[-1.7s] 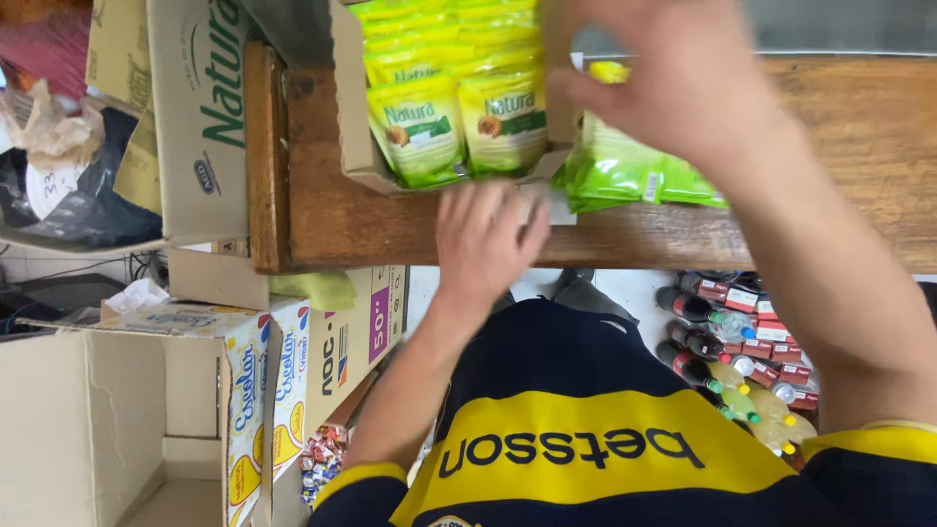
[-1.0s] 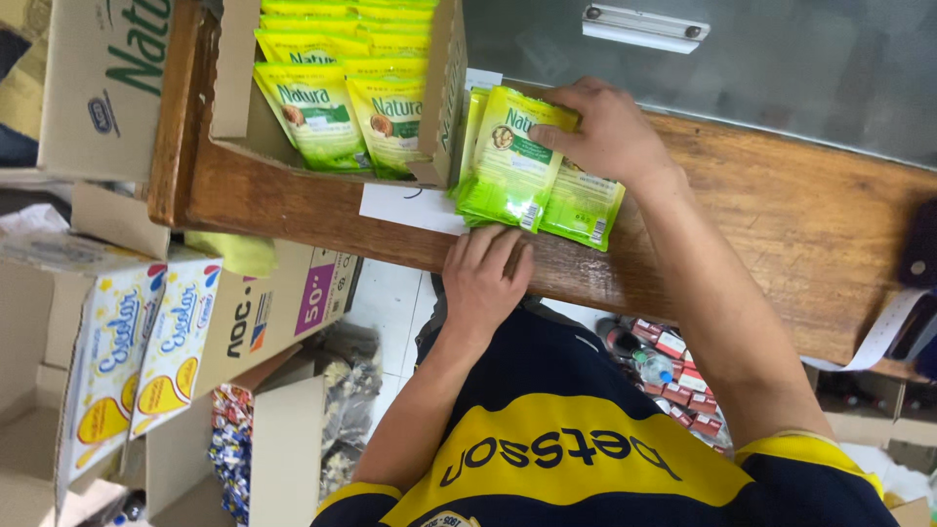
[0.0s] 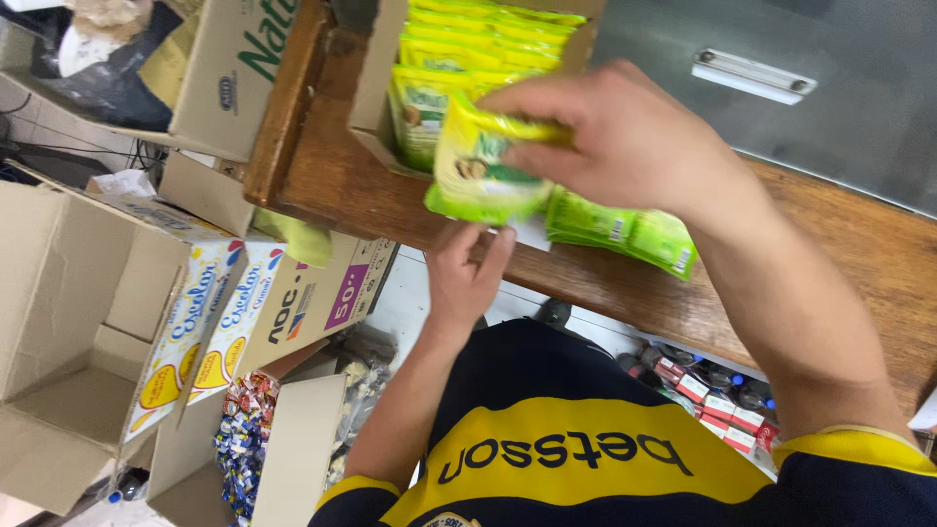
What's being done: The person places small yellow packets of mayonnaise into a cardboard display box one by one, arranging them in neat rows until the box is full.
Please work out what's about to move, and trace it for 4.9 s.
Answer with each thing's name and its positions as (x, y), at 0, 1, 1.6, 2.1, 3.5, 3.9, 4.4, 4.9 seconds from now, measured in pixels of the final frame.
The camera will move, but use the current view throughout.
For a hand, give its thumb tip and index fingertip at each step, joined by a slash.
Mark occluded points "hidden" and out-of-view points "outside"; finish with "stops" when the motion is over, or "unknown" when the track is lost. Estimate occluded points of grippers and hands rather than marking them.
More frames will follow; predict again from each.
yellow-green Natura mayonnaise packet: (490, 164) (413, 127) (422, 120) (422, 114) (431, 109) stops
yellow-green Natura mayonnaise packet: (590, 217) (590, 217) (590, 217) (590, 217) (590, 217) (590, 217) (598, 171) (615, 172)
left hand: (514, 235)/(509, 226) (461, 209)/(431, 164) (479, 212)/(446, 166) (475, 218)/(452, 157) (464, 194)/(456, 167) (571, 268)/(567, 249) (605, 255)/(596, 240) (603, 270)/(596, 249)
right hand: (505, 152)/(485, 104) (433, 125)/(408, 87) (440, 111)/(422, 74) (440, 115)/(420, 60) (474, 88)/(475, 29) (654, 141)/(654, 116) (603, 147)/(607, 126) (648, 185)/(633, 129)

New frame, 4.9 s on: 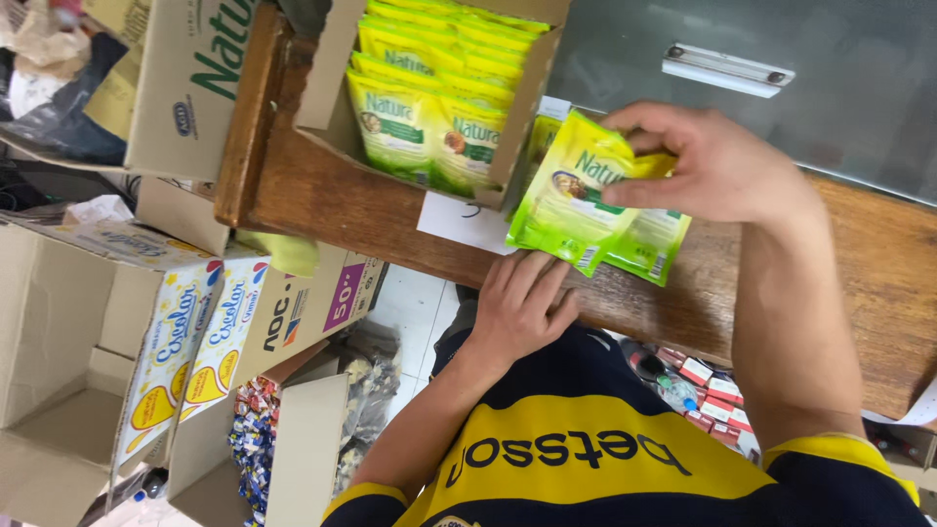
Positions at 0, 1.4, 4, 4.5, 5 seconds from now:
yellow-green Natura mayonnaise packet: (574, 192) (355, 134) (371, 133) stops
left hand: (573, 286)/(565, 265) (437, 208)/(405, 185) (415, 185)/(404, 166) (419, 186)/(407, 165) (428, 199)/(404, 177)
right hand: (612, 200)/(596, 140) (397, 140)/(405, 112) unknown

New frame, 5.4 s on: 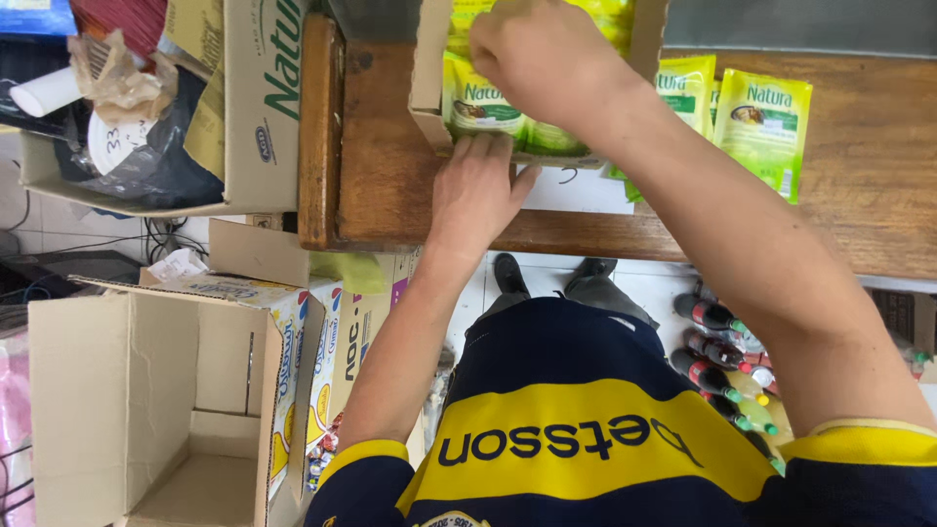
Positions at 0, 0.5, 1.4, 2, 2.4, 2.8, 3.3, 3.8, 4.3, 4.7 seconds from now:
yellow-green Natura mayonnaise packet: (761, 132) (761, 132) (761, 132) (784, 123) outside (681, 28) (555, 105) (554, 106) (562, 103) (564, 101)
left hand: (534, 168)/(504, 155) (532, 164)/(503, 150) (662, 216)/(646, 192) (780, 231)/(757, 192) (798, 221)/(778, 172) (656, 202)/(645, 181) (586, 179)/(563, 170) (592, 182)/(578, 153) (601, 186)/(567, 168) (596, 202)/(577, 145)
right hand: (489, 55)/(505, 67) (505, 87)/(500, 76) (781, 66)/(780, 35) (768, 128)/(774, 82) (929, 71)/outside (656, 60)/outside (578, 106)/(574, 72) (601, 111)/(586, 85) (600, 101)/(595, 75) (623, 62)/(598, 72)

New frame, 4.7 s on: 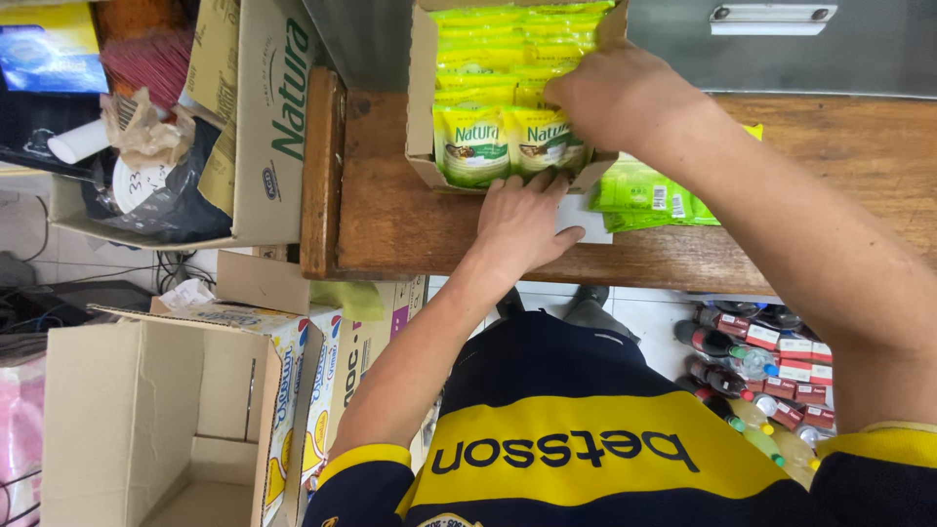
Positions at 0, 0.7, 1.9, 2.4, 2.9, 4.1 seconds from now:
yellow-green Natura mayonnaise packet: (700, 205) (700, 205) (700, 205) (732, 168) (756, 177) (471, 161)
left hand: (582, 232)/(562, 181) (581, 219)/(561, 186) (585, 213)/(555, 198) (738, 279)/(712, 258) (752, 231)/(734, 233) (505, 216)/(489, 190)
right hand: (598, 109)/(578, 116) (559, 142)/(562, 99) (573, 143)/(559, 98) (742, 142)/(737, 108) (795, 170)/(801, 150) (475, 160)/(480, 133)

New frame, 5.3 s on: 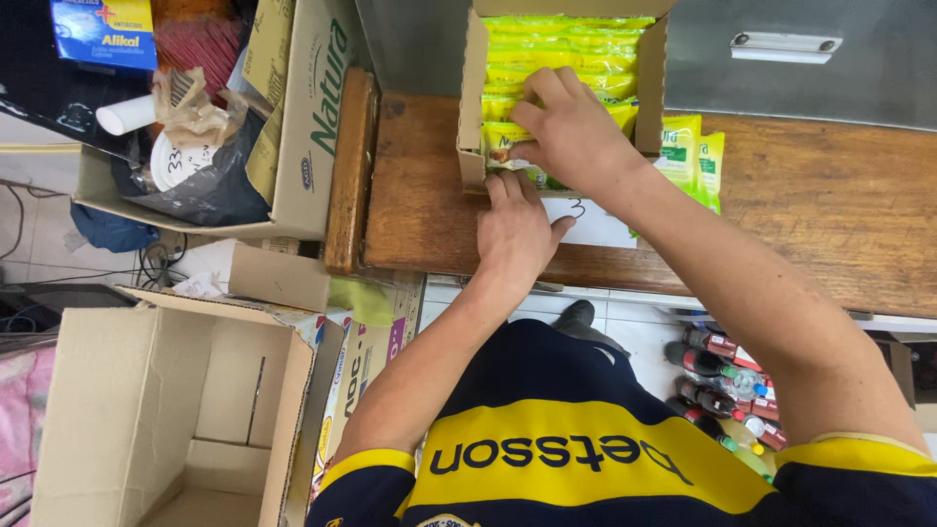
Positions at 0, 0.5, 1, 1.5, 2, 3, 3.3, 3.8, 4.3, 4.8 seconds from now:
yellow-green Natura mayonnaise packet: (675, 154) (675, 154) (675, 154) (675, 154) (680, 163) (683, 174) (532, 151) (517, 147) (504, 153) (502, 161)
left hand: (574, 219)/(515, 179) (568, 213)/(514, 182) (562, 212)/(527, 184) (642, 253)/(622, 218) (673, 207)/(657, 208) (626, 209)/(617, 194) (546, 201)/(534, 191) (547, 213)/(540, 182) (539, 222)/(528, 194) (561, 209)/(521, 191)
right hand: (514, 154)/(522, 123) (530, 161)/(523, 115) (521, 148)/(518, 111) (746, 74)/(734, 77) (677, 155)/(677, 112) (681, 185)/(659, 155) (542, 147)/(544, 131) (534, 153)/(536, 126) (519, 160)/(520, 145) (515, 167)/(520, 152)

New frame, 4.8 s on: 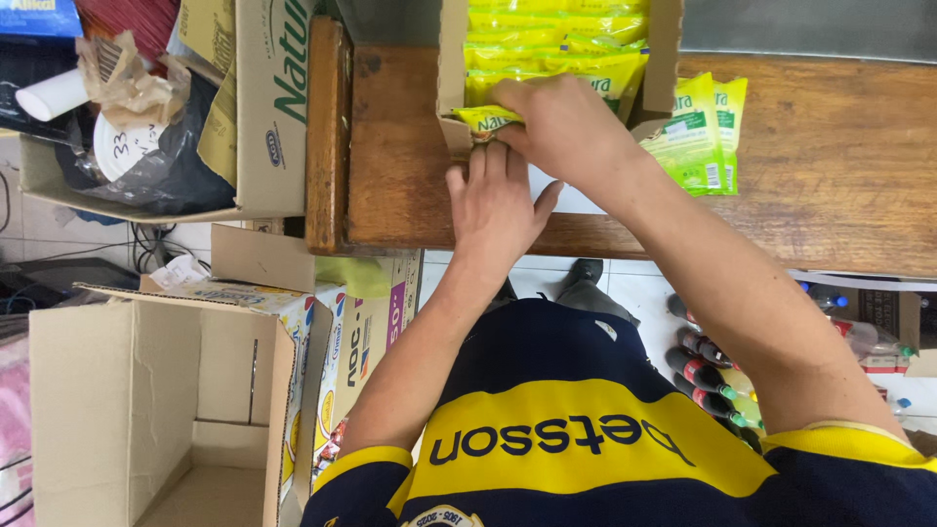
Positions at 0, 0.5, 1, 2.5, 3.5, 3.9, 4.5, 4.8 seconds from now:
yellow-green Natura mayonnaise packet: (685, 139) (685, 139) (685, 139) (703, 145) (591, 104) (585, 121) (583, 122) (587, 108)
left hand: (559, 178)/(513, 158) (546, 190)/(525, 152) (539, 164)/(528, 128) (689, 202)/(684, 185) (580, 179)/(593, 155) (594, 191)/(600, 160) (609, 190)/(590, 164) (624, 197)/(601, 143)
right hand: (506, 132)/(511, 113) (511, 125)/(519, 80) (535, 112)/(545, 71) (711, 143)/(710, 113) (603, 82)/(593, 54) (612, 119)/(597, 87) (583, 125)/(571, 100) (593, 94)/(596, 74)

